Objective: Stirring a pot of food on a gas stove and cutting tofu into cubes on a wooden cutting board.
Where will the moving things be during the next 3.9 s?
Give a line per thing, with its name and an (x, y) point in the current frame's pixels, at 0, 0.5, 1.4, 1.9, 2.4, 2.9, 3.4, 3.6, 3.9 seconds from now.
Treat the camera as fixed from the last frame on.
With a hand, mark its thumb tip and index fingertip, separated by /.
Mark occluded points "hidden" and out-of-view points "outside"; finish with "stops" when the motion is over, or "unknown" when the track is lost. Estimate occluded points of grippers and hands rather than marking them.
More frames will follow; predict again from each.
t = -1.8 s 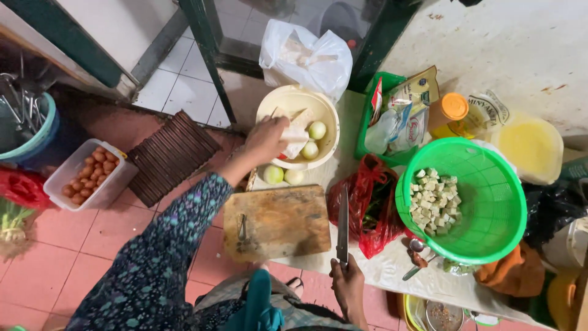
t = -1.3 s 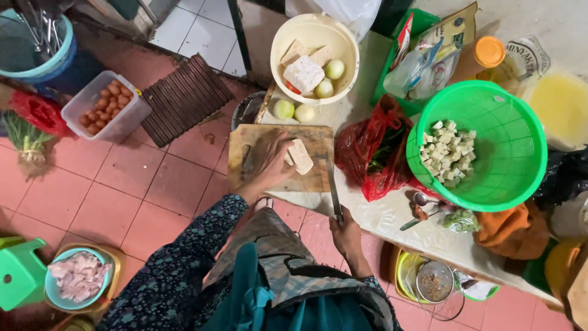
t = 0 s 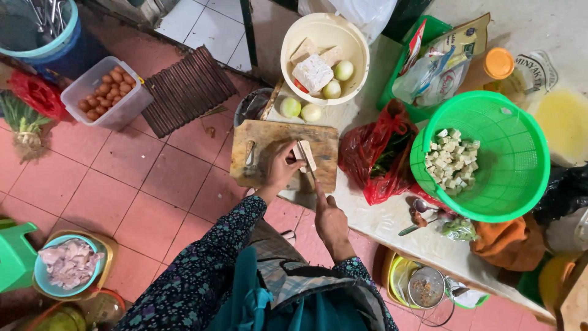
kitchen knife: (311, 173) (308, 168) (314, 176) (306, 177) (302, 178) (299, 181) (296, 177) (296, 179) (292, 177)
left hand: (305, 163)/(295, 141) (305, 164)/(295, 142) (297, 171)/(301, 147) (294, 170)/(301, 158) (294, 172)/(296, 158) (291, 170)/(293, 158) (289, 169)/(290, 157) (289, 167)/(290, 157) (285, 163)/(284, 152)
right hand: (319, 203)/(319, 181) (321, 203)/(318, 175) (313, 210)/(321, 188) (310, 212)/(314, 186) (305, 214)/(310, 186) (299, 212)/(307, 188) (299, 215)/(305, 187) stops

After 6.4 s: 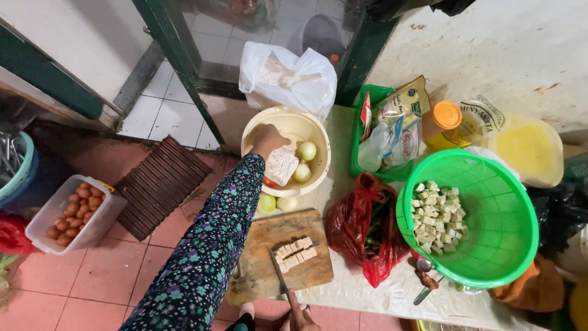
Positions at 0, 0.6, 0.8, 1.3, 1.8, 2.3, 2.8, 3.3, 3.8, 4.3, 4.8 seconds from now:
kitchen knife: (280, 276) (291, 275) (292, 279) (285, 278) (289, 286) (284, 279) (287, 281) (288, 283) (271, 273) (282, 282) (289, 289)
tofu slabs: (287, 143) (271, 200) (262, 253) (263, 271) (263, 261) (259, 265) (265, 264) (263, 263) (263, 265) (263, 264) (267, 267)
left hand: (289, 142)/(271, 130) (274, 198)/(266, 186) (267, 250)/(254, 244) (268, 284)/(262, 242) (273, 274)/(263, 243) (262, 281)/(257, 248) (272, 280)/(265, 254) (271, 272)/(258, 249) (264, 266)/(256, 253) (256, 263)/(256, 243) (261, 270)/(269, 252)
right hand: (296, 311)/(293, 295) (303, 313)/(302, 286) (304, 319)/(304, 292) (299, 313)/(298, 287) (300, 314)/(299, 287) (300, 315)/(299, 289) (299, 315)/(299, 289) (296, 319)/(297, 292) (289, 315)/(285, 283) (293, 322)/(294, 294) outside/(301, 307)

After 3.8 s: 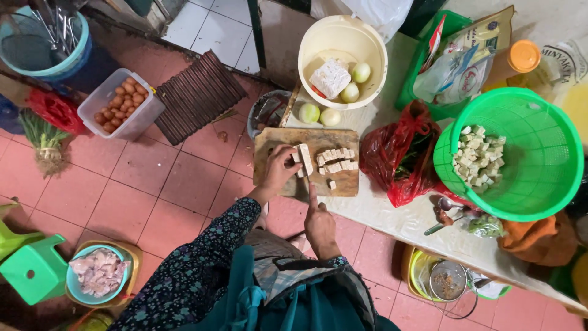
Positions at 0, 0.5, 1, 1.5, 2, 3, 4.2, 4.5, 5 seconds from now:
kitchen knife: (305, 173) (316, 178) (321, 185) (316, 181) (312, 182) (303, 179) (295, 185) (303, 185) (293, 198)
tofu slabs: (302, 160) (302, 160) (304, 165) (311, 165) (314, 163) (310, 163) (302, 164) stops
left hand: (300, 164)/(296, 151) (293, 160)/(298, 142) (296, 169)/(307, 154) (305, 173)/(307, 160) (304, 173)/(305, 160) (296, 174)/(297, 162) (288, 164)/(285, 157) (279, 162)/(268, 149) (266, 172)/(266, 155)
right hand: (313, 211)/(316, 183) (319, 212)/(325, 189) (321, 224)/(329, 201) (322, 216)/(325, 190) (321, 216)/(321, 189) (311, 216)/(313, 190) (306, 215)/(306, 192) (311, 212)/(315, 190) (306, 230)/(305, 207)

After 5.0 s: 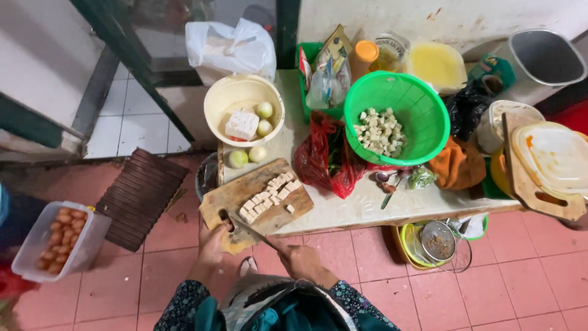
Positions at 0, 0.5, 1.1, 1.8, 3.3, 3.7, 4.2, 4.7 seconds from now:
kitchen knife: (254, 234) (267, 223) (397, 123) (293, 187) hidden hidden (350, 190) (350, 190)
wooden cutting board: (256, 204) (263, 191) (353, 105) (266, 222) hidden hidden (341, 205) (341, 205)
tofu piece: (282, 187) (295, 166) hidden hidden hidden hidden hidden hidden
tofu slabs: (256, 206) (260, 191) hidden hidden hidden hidden hidden hidden
left hand: (225, 226)/(219, 211) (224, 217)/(215, 204) (320, 104)/(308, 90) (237, 236)/(230, 223) (534, 326)/(538, 317) outside (568, 243)/(558, 230) outside
right hand: (279, 256)/(269, 236) (304, 243)/(289, 220) (400, 150)/(406, 128) (304, 209)/(303, 195) outside outside outside outside/(579, 50)

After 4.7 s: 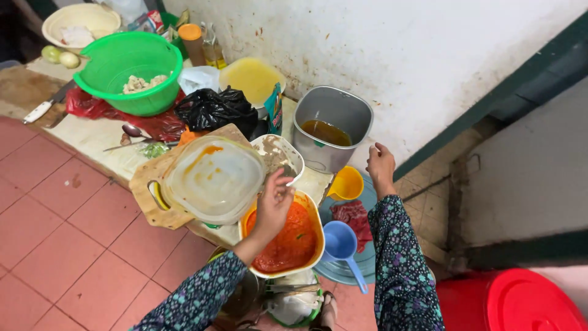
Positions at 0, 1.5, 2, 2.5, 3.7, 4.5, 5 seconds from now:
grey oil container: (331, 128) (299, 159) outside hidden hidden hidden hidden
left hand: (292, 192)/(283, 170) (319, 206)/(294, 200) outside unknown

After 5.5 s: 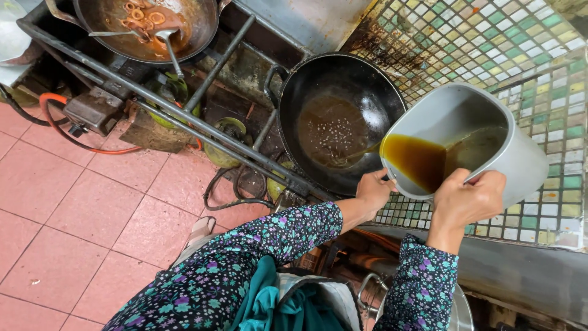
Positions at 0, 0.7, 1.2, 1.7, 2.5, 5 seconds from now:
grey oil container: (457, 144) (465, 142) (437, 133) (398, 237) outside hidden
left hand: (394, 181)/(386, 168) (401, 182)/(393, 169) (395, 170)/(391, 158) (243, 147)/(248, 141) outside outside
right hand: (473, 176)/(470, 185) (477, 176)/(475, 184) (468, 164)/(466, 172) unknown

